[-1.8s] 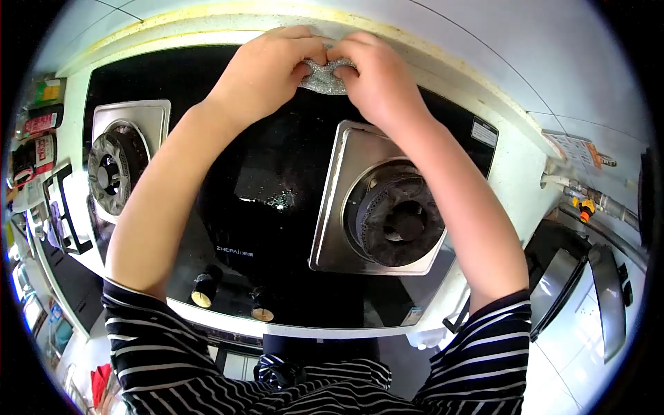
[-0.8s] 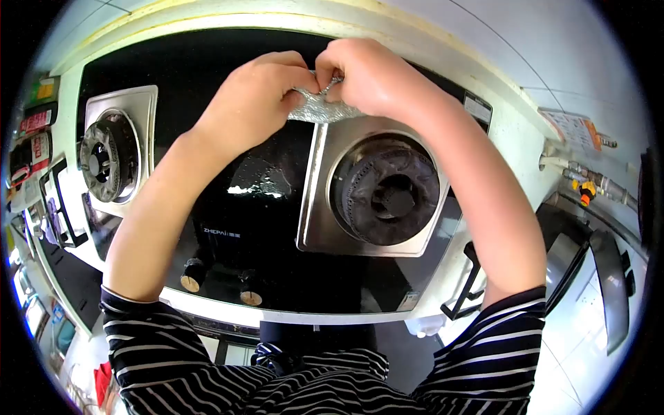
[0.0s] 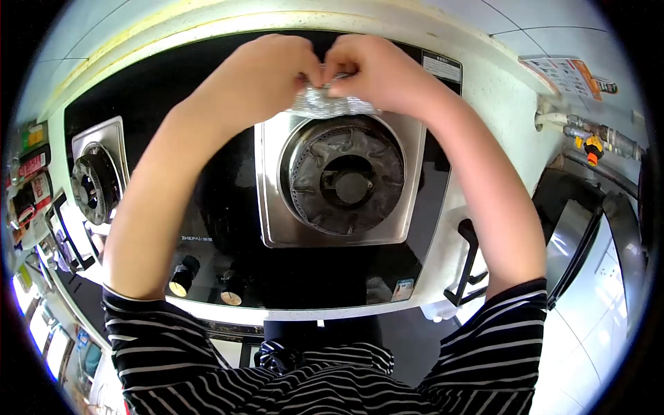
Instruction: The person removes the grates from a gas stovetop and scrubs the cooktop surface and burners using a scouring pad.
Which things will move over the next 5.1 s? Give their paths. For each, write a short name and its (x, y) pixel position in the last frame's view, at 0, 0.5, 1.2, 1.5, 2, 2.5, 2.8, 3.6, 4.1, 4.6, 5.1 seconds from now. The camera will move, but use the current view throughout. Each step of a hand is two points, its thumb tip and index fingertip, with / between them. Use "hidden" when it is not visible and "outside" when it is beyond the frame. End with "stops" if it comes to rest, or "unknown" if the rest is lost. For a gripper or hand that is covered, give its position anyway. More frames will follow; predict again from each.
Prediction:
silver mesh scouring pad: (327, 100) (342, 100) (408, 135) (414, 119) (440, 133) (421, 159) (432, 148) (411, 162) (409, 159) (412, 183) (413, 196)
left hand: (298, 83)/(311, 78) (320, 86)/(334, 79) (391, 125)/(399, 111) (395, 106)/(403, 98) (413, 123)/(417, 117) (417, 219)/(422, 188) (430, 217)/(432, 181) (421, 236)/(421, 199) (417, 232)/(417, 199) (418, 251)/(421, 219) (416, 259)/(421, 230)
right hand: (334, 93)/(332, 79) (355, 96)/(352, 81) (407, 143)/(411, 123) (417, 118)/(421, 105) (433, 125)/(434, 116) (425, 160)/(429, 152) (439, 168)/(437, 149) (412, 170)/(409, 151) (413, 165)/(405, 149) (420, 194)/(413, 184) (424, 208)/(420, 201)

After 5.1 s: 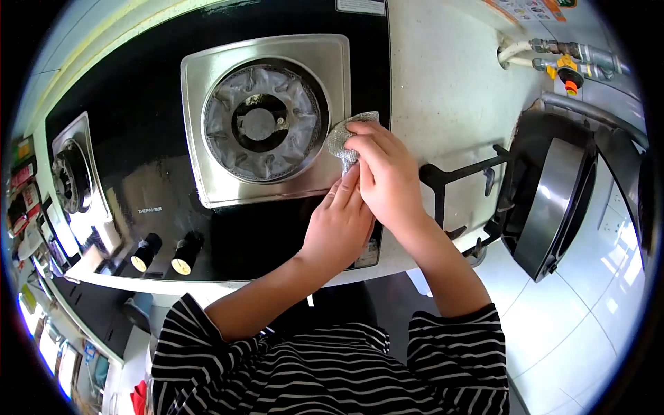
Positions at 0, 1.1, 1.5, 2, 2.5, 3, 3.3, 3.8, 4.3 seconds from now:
silver mesh scouring pad: (352, 139) (353, 83) (322, 169) (305, 178) (303, 186) (207, 187) (202, 201) (174, 163) (170, 161)
left hand: (373, 214)/(371, 178) (396, 166)/(384, 126) (343, 235)/(339, 205) (312, 220)/(313, 192) (301, 241)/(308, 204) (204, 221)/(206, 194) (192, 228)/(198, 206) (187, 191)/(192, 160) (175, 178)/(192, 162)
right hand: (364, 149)/(355, 139) (371, 90)/(353, 80) (318, 180)/(318, 160) (323, 192)/(318, 170) (325, 207)/(316, 183) (224, 222)/(219, 183) (217, 235)/(213, 202) (204, 215)/(196, 189) (200, 203)/(190, 189)

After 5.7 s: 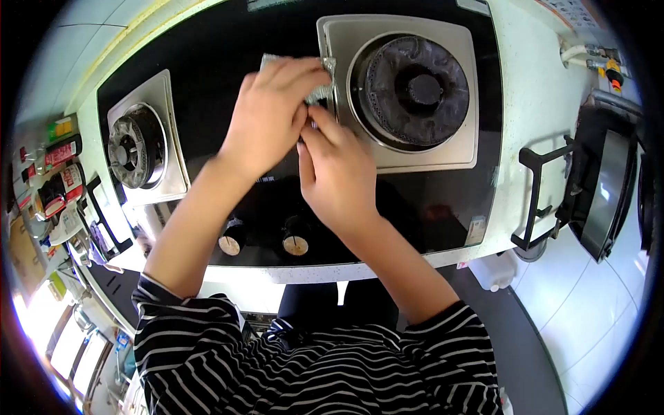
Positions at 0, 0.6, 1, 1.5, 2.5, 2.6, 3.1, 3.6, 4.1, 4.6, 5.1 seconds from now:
silver mesh scouring pad: (303, 83) (349, 38) (388, 21) (333, 55) (364, 155) (349, 142) (426, 178) (385, 166) (352, 148) (400, 169) (346, 135)
left hand: (294, 101)/(324, 76) (323, 70)/(369, 47) (370, 31)/(422, 34) (312, 69)/(347, 67) (371, 188)/(393, 146) (354, 179)/(375, 137) (419, 195)/(433, 148) (397, 194)/(410, 151) (349, 164)/(374, 131) (393, 192)/(411, 150) (346, 155)/(368, 123)
right hand: (306, 150)/(305, 119) (304, 140)/(319, 91) (305, 127)/(329, 76) (314, 141)/(323, 97) (385, 187)/(396, 157) (369, 183)/(377, 150) (435, 183)/(436, 155) (415, 184)/(417, 155) (366, 177)/(373, 141) (420, 183)/(423, 151) (355, 174)/(364, 136)

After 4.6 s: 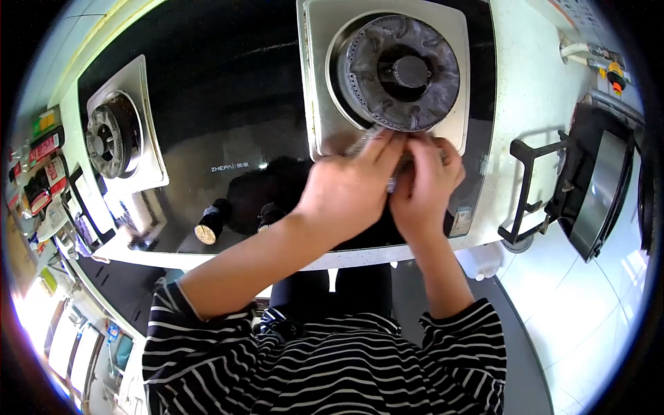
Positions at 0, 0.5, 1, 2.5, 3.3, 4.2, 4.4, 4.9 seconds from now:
silver mesh scouring pad: (382, 156) (323, 118) (446, 139) (455, 121) (391, 149) (463, 99) (469, 84) (468, 97)
left hand: (374, 179)/(394, 136) (323, 140)/(347, 107) (419, 191)/(430, 132) (420, 180)/(424, 133) (361, 175)/(375, 131) (460, 172)/(450, 109) (466, 156)/(455, 99) (460, 165)/(449, 112)
right hand: (403, 171)/(407, 137) (332, 160)/(342, 120) (452, 139)/(445, 123) (434, 147)/(437, 117) (386, 175)/(391, 135) (461, 113)/(455, 101) (465, 95)/(460, 77) (470, 114)/(469, 84)

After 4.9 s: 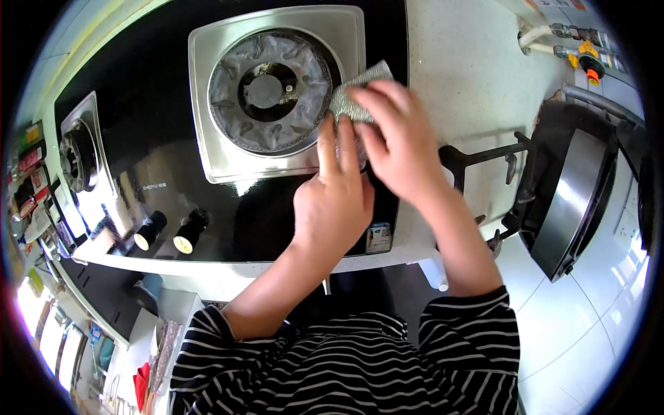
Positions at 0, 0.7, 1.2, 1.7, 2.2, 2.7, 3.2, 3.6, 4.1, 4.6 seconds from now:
silver mesh scouring pad: (360, 104) (364, 108) (373, 70) (373, 113) (346, 147) (352, 127) (351, 136) (265, 177) (234, 180) (219, 175)
left hand: (358, 179)/(338, 123) (363, 183)/(345, 120) (375, 165)/(361, 104) (381, 204)/(376, 159) (343, 220)/(346, 191) (349, 210)/(350, 176) (347, 209)/(350, 185) (271, 244)/(270, 216) (262, 251)/(241, 212) (264, 250)/(239, 210)
right hand: (364, 123)/(355, 90) (364, 134)/(350, 102) (371, 92)/(348, 60) (372, 140)/(359, 132) (340, 160)/(330, 151) (351, 126)/(346, 123) (348, 142)/(342, 136) (270, 199)/(252, 182) (236, 206)/(216, 188) (221, 197)/(204, 179)

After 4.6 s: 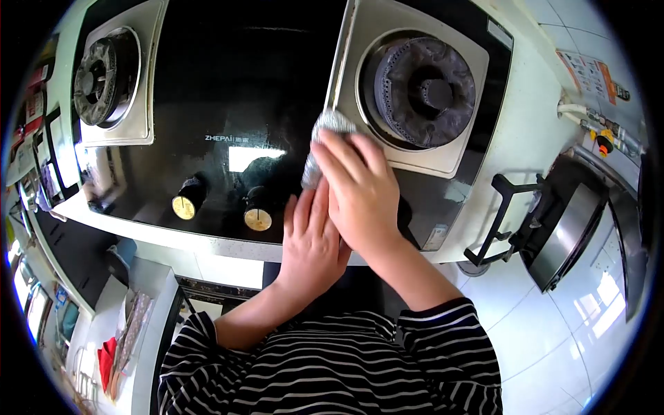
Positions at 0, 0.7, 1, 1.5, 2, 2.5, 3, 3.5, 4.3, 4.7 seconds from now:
silver mesh scouring pad: (328, 147) (297, 130) (306, 92) (304, 87) (295, 143) (297, 98) (307, 62) (329, 44) (442, 19) (463, 28)
left hand: (348, 236)/(339, 190) (294, 167)/(306, 113) (309, 134)/(337, 81) (294, 124)/(332, 91) (284, 167)/(324, 148) (288, 125)/(323, 102) (294, 82)/(334, 65) (303, 60)/(349, 52) (420, 27)/(442, 45) (441, 29)/(463, 47)
right hand: (331, 173)/(320, 147) (320, 178)/(323, 145) (324, 162)/(326, 132) (311, 158)/(316, 132) (310, 188)/(309, 172) (308, 150)/(313, 123) (302, 122)/(321, 87) (306, 133)/(322, 90) (534, 85)/(536, 63) (514, 95)/(515, 78)

